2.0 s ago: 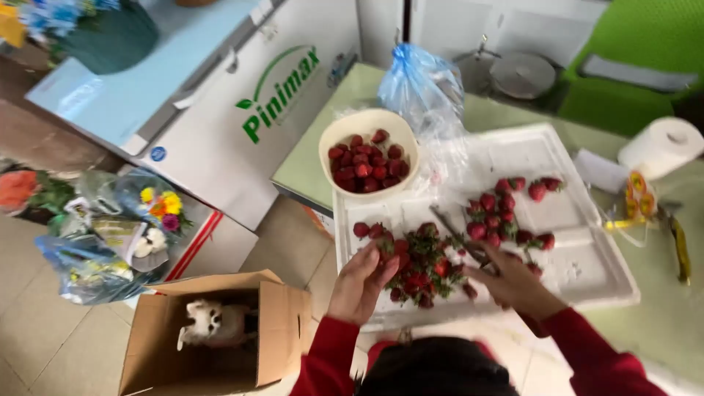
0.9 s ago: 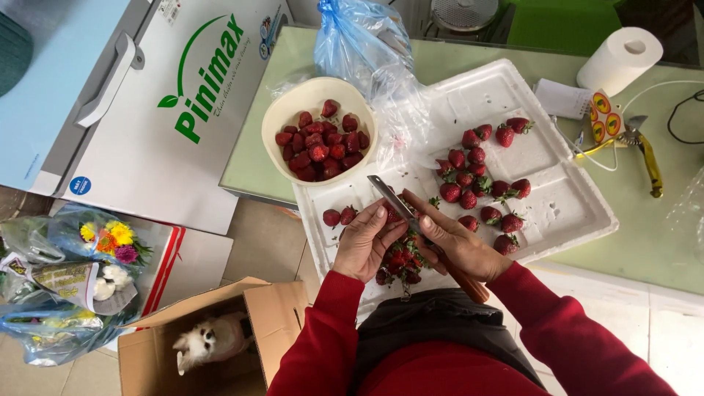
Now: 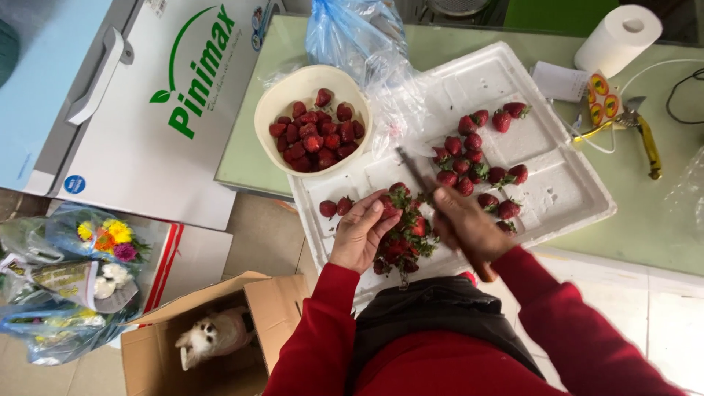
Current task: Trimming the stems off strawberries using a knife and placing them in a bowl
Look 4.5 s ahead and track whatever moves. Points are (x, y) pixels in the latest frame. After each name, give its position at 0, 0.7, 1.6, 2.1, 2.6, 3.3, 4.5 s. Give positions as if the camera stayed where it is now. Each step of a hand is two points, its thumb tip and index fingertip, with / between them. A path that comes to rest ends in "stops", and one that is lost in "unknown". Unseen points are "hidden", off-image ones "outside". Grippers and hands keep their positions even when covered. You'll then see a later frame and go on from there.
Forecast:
knife with wooden handle: (442, 211) (418, 216) (443, 223) (424, 228) (426, 225) (456, 244) hidden
left hand: (380, 205)/(385, 192) (393, 203)/(389, 190) (402, 218)/(385, 190) (407, 215)/(390, 192) (411, 214)/(396, 197) (401, 217)/(392, 192) (605, 220)/(616, 194)
right hand: (443, 189)/(427, 182) (416, 214)/(402, 195) (441, 206)/(422, 193) (421, 228)/(411, 198) (417, 224)/(411, 195) (441, 216)/(427, 197) (496, 240)/(486, 232)

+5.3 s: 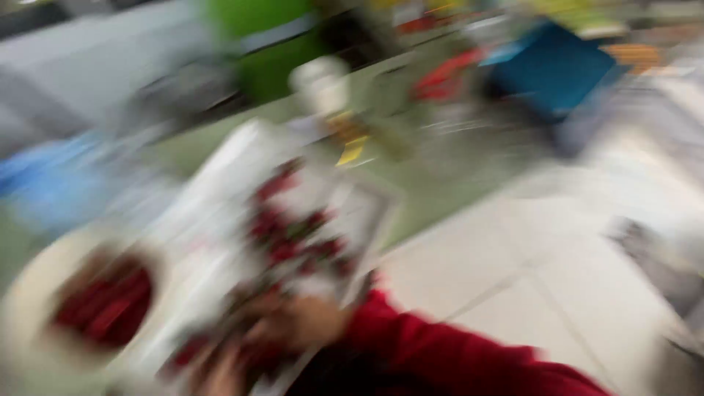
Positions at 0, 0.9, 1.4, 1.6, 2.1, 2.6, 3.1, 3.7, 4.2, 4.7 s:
knife with wooden handle: hidden (260, 356) (230, 394) (264, 370) (284, 356) (268, 362) (232, 392) (232, 374) (282, 351) (259, 354)
red strawberry: hidden outside outside (193, 395) (184, 388) (180, 390) (200, 385) (204, 378) (190, 379) hidden
left hand: (336, 260)/(342, 243) outside/(161, 384) outside/(176, 384) outside/(178, 380) outside/(192, 384) outside/(191, 389) (181, 394)/(192, 375) (191, 386)/(199, 367) outside/(185, 366) (148, 295)/(134, 287)
right hand: (270, 336)/(252, 315) (234, 347)/(217, 340) outside/(201, 373) (225, 360)/(211, 342) (239, 342)/(231, 330) (233, 354)/(222, 342) outside/(197, 366) (219, 386)/(200, 358) (242, 344)/(238, 329) (245, 367)/(252, 342)

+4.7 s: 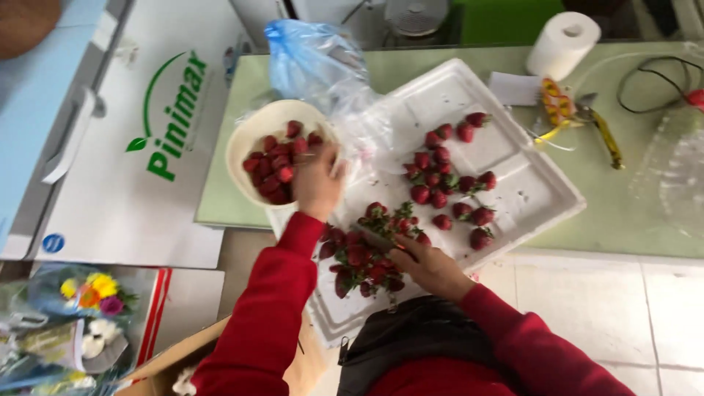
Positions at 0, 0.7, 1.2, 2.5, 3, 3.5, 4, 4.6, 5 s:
knife with wooden handle: (398, 251) (439, 253) (418, 230) (406, 250) (410, 252) (403, 257) (397, 262) (393, 264) (402, 263)
red strawberry: (420, 194) (412, 183) (350, 205) (369, 233) (367, 226) (368, 234) (369, 242) (356, 247) (355, 251)
left hand: (344, 163)/(338, 151) (417, 188)/(408, 182) (337, 212)/(347, 197) (359, 236)/(365, 225) (355, 232)/(365, 214) (375, 226)/(382, 209) (361, 243)/(372, 231) (361, 250)/(357, 233) (356, 250)/(356, 232)
right hand: (389, 251)/(394, 239) (436, 258)/(431, 243) (410, 233)/(409, 223) (401, 230)/(380, 218) (397, 234)/(387, 224) (402, 243)/(403, 196) (380, 250)/(372, 227) (385, 250)/(387, 259) (394, 247)/(379, 250)

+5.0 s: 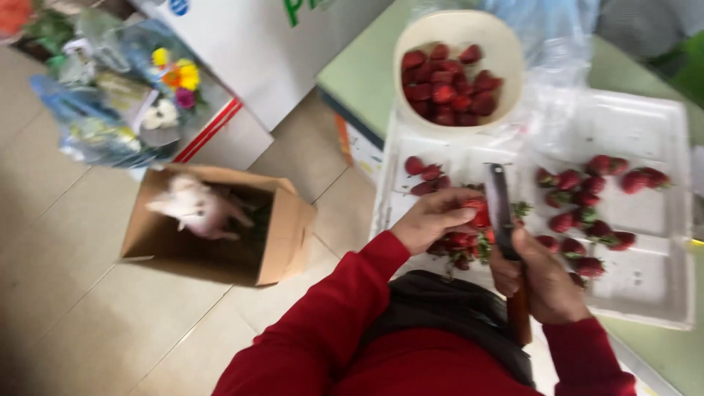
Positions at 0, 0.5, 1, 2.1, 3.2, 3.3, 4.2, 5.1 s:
knife with wooden handle: (508, 253) (504, 258) (508, 255) (527, 251) (508, 226) (509, 225) (512, 224) (530, 246)
red strawberry: (475, 211) (470, 215) (477, 210) (486, 208) stops
left hand: (474, 211)/(480, 195) (463, 213)/(480, 202) (480, 218)/(482, 193) (505, 223)/(498, 191) (494, 208)/(492, 192) (496, 208)/(493, 191) (498, 206)/(493, 186) (486, 196)/(489, 183)
right hand: (516, 235)/(489, 226) (524, 218)/(506, 273) (512, 237)/(501, 208) (537, 219)/(524, 198) (511, 225)/(507, 199) (511, 223)/(506, 197) (512, 222)/(507, 202) (541, 230)/(522, 210)

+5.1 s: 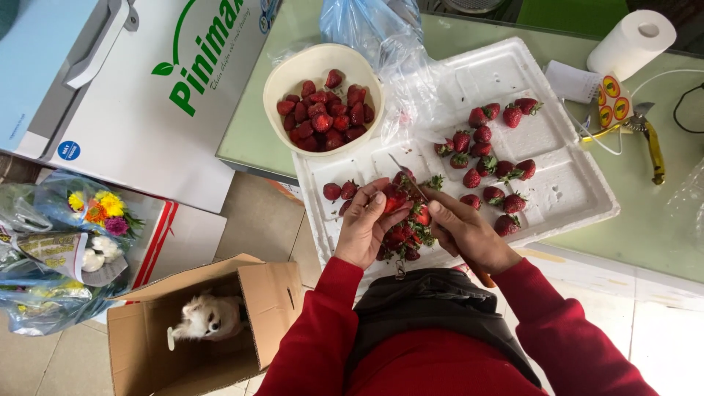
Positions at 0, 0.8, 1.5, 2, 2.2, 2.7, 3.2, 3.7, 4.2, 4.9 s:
knife with wooden handle: (438, 218) (438, 229) (429, 224) (443, 220) (430, 211) (426, 224) (452, 219) (472, 219) (443, 213) (435, 212)
red strawberry: (394, 199) (375, 195) (371, 196) (379, 196) (345, 153) hidden hidden hidden hidden hidden
red strawberry: (443, 147) (443, 147) (443, 147) (443, 147) (443, 147) (443, 147) (442, 138) (400, 148) (402, 197) (401, 193)
left hand: (384, 195)/(386, 180) (372, 186)/(382, 178) (366, 184)/(378, 183) (374, 188)/(383, 180) (352, 156)/(347, 136) (420, 143)/(430, 132) (445, 146)/(442, 131) (390, 138)/(395, 137) (402, 192)/(399, 182) (410, 198)/(404, 180)
right hand: (436, 202)/(421, 189) (432, 230)/(418, 209) (427, 235)/(419, 211) (430, 207)/(424, 200) (426, 212)/(427, 202) (422, 229)/(421, 200) (453, 228)/(448, 210) (468, 200)/(450, 206) (437, 191)/(415, 171) (432, 200)/(417, 178)

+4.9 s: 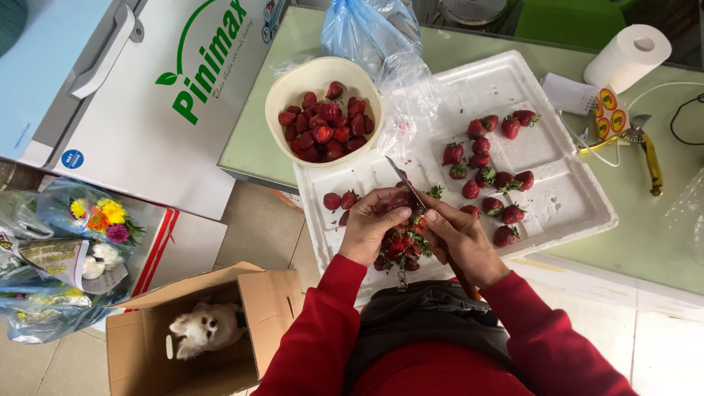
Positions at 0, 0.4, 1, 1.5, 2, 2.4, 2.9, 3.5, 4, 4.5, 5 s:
knife with wooden handle: (433, 225) (442, 227) (439, 230) (416, 230) (421, 224) (441, 229) (421, 225) (440, 233) (428, 232) (438, 232) (425, 241)
red strawberry: (400, 206) (390, 209) (392, 205) (392, 208) (390, 214) (393, 209) (387, 215) (376, 204) (384, 206) (379, 208) (332, 123)
left hand: (409, 211)/(403, 192) (385, 216)/(389, 193) (385, 216)/(390, 193) (394, 216)/(388, 201) (402, 220)/(397, 201) (396, 220)/(391, 195) (400, 220)/(393, 198) (369, 209)/(374, 193) (371, 210)/(381, 194) (365, 211)/(379, 189) (337, 128)/(335, 111)
right hand: (431, 214)/(415, 192) (434, 204)/(419, 214) (434, 212)/(418, 197) (412, 232)/(409, 195) (412, 222)/(406, 199) (438, 212)/(420, 199) (413, 226)/(407, 196) (432, 213)/(416, 223) (424, 213)/(404, 198) (435, 212)/(415, 221) (414, 233)/(407, 225)

